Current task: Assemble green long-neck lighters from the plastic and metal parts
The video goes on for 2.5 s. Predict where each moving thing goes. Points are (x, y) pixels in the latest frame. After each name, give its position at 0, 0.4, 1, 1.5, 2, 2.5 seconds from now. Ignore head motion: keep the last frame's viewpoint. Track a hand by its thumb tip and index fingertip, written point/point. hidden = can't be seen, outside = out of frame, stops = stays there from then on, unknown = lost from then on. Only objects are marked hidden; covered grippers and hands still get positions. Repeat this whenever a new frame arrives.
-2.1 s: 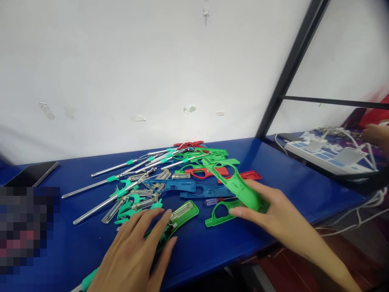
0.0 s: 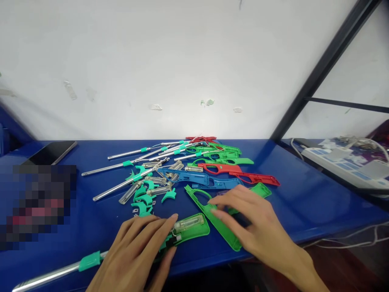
left hand: (172, 245)/(177, 218) (167, 244)/(176, 220) (169, 243)/(178, 219) (162, 234)/(179, 219) (167, 235)/(179, 219) (171, 241)/(180, 223)
right hand: (213, 210)/(208, 207) (188, 229)/(181, 223) (199, 215)/(181, 216) (194, 215)/(181, 215) (194, 217)/(182, 216) (199, 217)/(185, 216)

